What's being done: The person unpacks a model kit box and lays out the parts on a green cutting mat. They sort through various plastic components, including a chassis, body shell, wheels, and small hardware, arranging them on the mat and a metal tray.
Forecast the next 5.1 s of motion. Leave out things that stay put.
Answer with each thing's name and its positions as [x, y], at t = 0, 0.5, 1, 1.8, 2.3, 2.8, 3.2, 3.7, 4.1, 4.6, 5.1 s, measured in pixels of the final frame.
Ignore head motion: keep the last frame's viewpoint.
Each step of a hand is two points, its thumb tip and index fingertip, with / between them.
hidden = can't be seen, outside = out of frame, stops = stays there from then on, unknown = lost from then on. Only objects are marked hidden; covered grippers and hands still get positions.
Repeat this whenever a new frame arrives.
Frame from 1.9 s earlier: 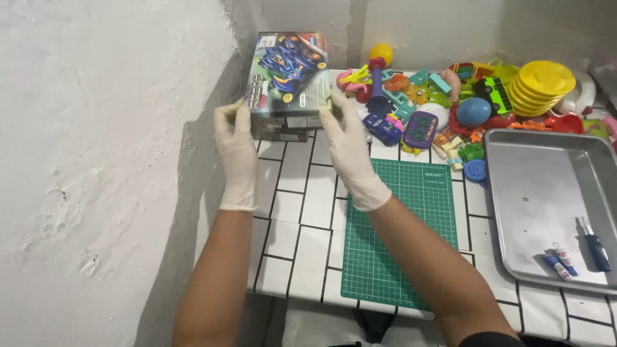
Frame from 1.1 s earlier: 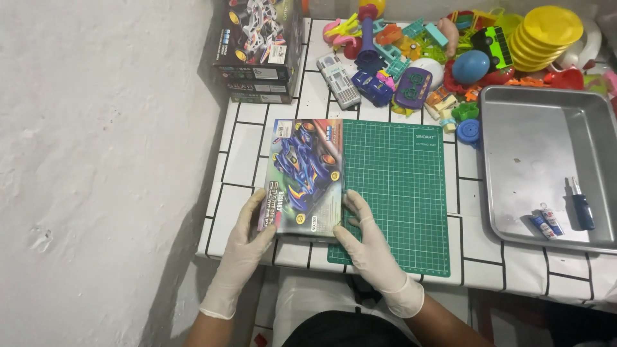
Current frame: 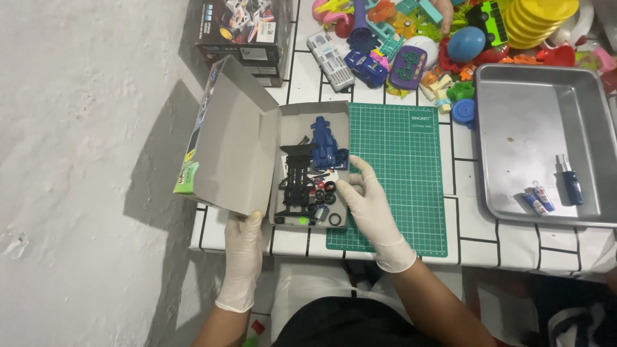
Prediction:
printed model kit box lid: [229, 140] [238, 149] [249, 150] [249, 150] [249, 150] [249, 150] [249, 150] hidden hidden hidden hidden
gray cardboard box base: [310, 164] [490, 112] [570, 91] [547, 70] [587, 59] [515, 87] [301, 140] [259, 152] [254, 147] stops
black car chassis: [297, 183] [460, 131] [538, 113] [489, 132] [489, 132] [489, 132] [489, 132] [489, 132] [489, 132] [489, 132] [494, 126]
blue car body shell: [324, 143] [502, 87] [557, 83] [507, 94] stops
sticker sheet: hidden [501, 134] [575, 103] [517, 117] stops
left hand: [262, 207]/[242, 192] [255, 205]/[264, 217] [265, 202]/[297, 211] [260, 215]/[271, 203] [287, 214]/[280, 206] [299, 221]/[274, 185] [276, 217]/[255, 185] [227, 203]/[212, 182] [222, 195]/[201, 173] [227, 200]/[200, 181] [329, 225]/[332, 205]
right hand: [336, 183]/[349, 159] [550, 139]/[555, 115] outside [542, 115]/[565, 92] [566, 107]/[605, 78] [555, 147]/[580, 122] [340, 201]/[336, 153] [282, 215]/[286, 162] [275, 209]/[285, 159] [283, 215]/[292, 168] [481, 147]/[497, 142]

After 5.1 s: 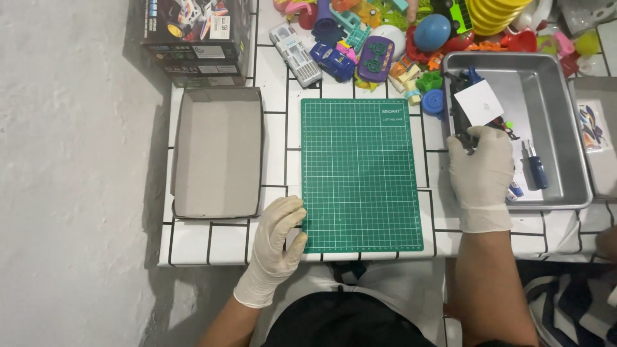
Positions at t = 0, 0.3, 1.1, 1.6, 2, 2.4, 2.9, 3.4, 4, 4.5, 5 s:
black car chassis: [462, 118] [462, 116] [440, 118] [354, 161] stops
left hand: [301, 234]/[302, 213] [299, 228]/[300, 206] [298, 220]/[301, 205] [325, 222]/[311, 193] [326, 224]/[315, 196] [326, 223]/[318, 197] [324, 222]/[317, 196] [323, 224]/[316, 193] [350, 128]/[341, 112] [350, 131]/[345, 118] [345, 148]/[346, 122]
right hand: [451, 140]/[466, 133] [455, 137]/[461, 137] [471, 154]/[461, 148] [391, 193]/[393, 184] [396, 197]/[405, 175] [399, 197]/[403, 179] [399, 195]/[401, 176] [398, 196]/[401, 176] [397, 199]/[403, 176] [394, 200]/[407, 168] [359, 201]/[359, 120]

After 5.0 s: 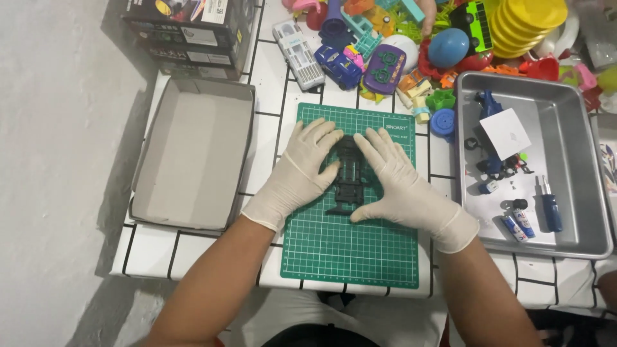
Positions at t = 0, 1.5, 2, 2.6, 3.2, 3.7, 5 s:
blue car body shell: [490, 108] [490, 108] [490, 108] [490, 108] [490, 108] [490, 108] [513, 135]
sticker sheet: [505, 133] [572, 117] [548, 137] [534, 130] stops
right hand: [349, 225]/[358, 134] [553, 155]/[579, 115] [541, 168]/[549, 144] [524, 172]/[510, 150] [513, 156]/[513, 152] [512, 142]/[510, 135] [535, 131]/[510, 145]

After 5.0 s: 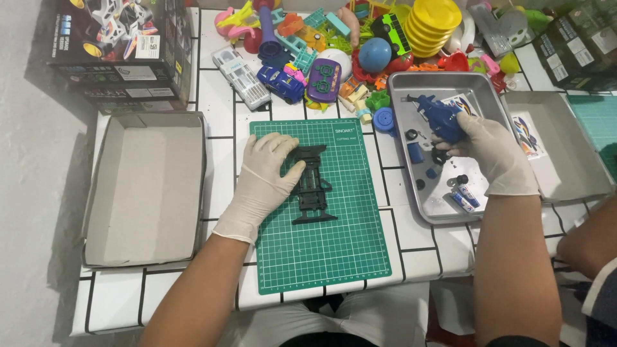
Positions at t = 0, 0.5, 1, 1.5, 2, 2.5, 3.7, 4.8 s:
blue car body shell: [442, 120] [384, 154] [352, 181] [347, 184] [337, 192] stops
left hand: [303, 163]/[299, 144] [314, 182]/[307, 146] [316, 183]/[307, 146] [321, 203]/[317, 152] [312, 199]/[314, 155] [310, 198]/[312, 155] [309, 200]/[312, 154] [309, 182]/[312, 147]
right hand: [458, 112]/[443, 128] [393, 169]/[384, 168] [348, 194]/[365, 188] [349, 215]/[351, 168] [346, 215]/[342, 173] [339, 223]/[336, 178] [339, 228]/[337, 181] [419, 161]/[408, 136]

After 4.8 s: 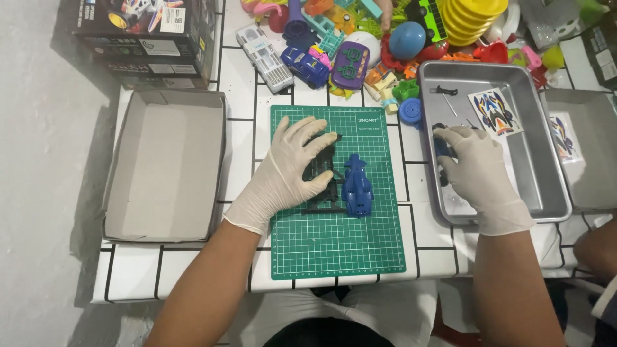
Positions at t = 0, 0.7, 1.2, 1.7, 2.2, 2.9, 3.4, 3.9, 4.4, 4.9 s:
small blue spoiler: [442, 147] [384, 165] [375, 164] stops
left hand: [330, 174]/[336, 137] [334, 176]/[336, 139] [335, 177]/[337, 138] [335, 177]/[337, 139] [335, 175]/[338, 138] [333, 173]/[338, 139] [334, 175]/[337, 140] [333, 173]/[338, 140] [333, 173]/[338, 141] [328, 161]/[328, 134]
right hand: [445, 159]/[436, 131] [380, 175]/[382, 148] [385, 179]/[378, 159] [384, 178]/[377, 160] [393, 170]/[398, 153] [456, 132]/[454, 142] [459, 128]/[455, 129] [477, 125]/[470, 131] [476, 129]/[467, 129] [412, 158]/[414, 147]

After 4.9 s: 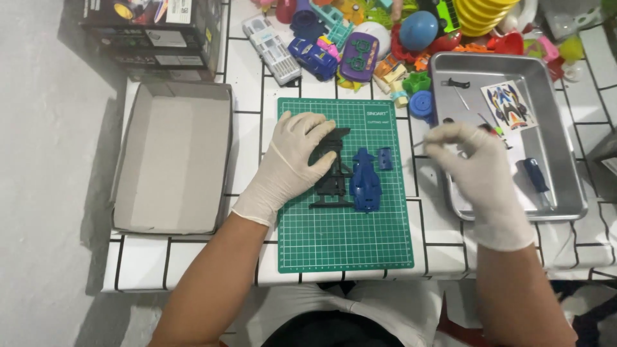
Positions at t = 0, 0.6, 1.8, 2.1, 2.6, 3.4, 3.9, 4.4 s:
small silver screws: [426, 145] [335, 212] [342, 210] [342, 210] [342, 210] hidden hidden hidden
small black plastic cover: hidden [479, 146] [479, 146] [479, 146] [479, 146] [479, 146] [479, 146] [494, 147]
left hand: [334, 154]/[335, 126] [332, 148]/[330, 122] [332, 139]/[330, 120] [333, 138]/[330, 120] [333, 139]/[332, 120] [456, 153]/[471, 138] [466, 142]/[470, 137] [484, 156]/[496, 145]
right hand: [421, 150]/[424, 139] [346, 213]/[344, 210] [499, 154]/[492, 132] [496, 145]/[490, 133] [520, 146]/[516, 139] [539, 173]/[537, 152] [544, 216]/[550, 198] [518, 191]/[525, 165]

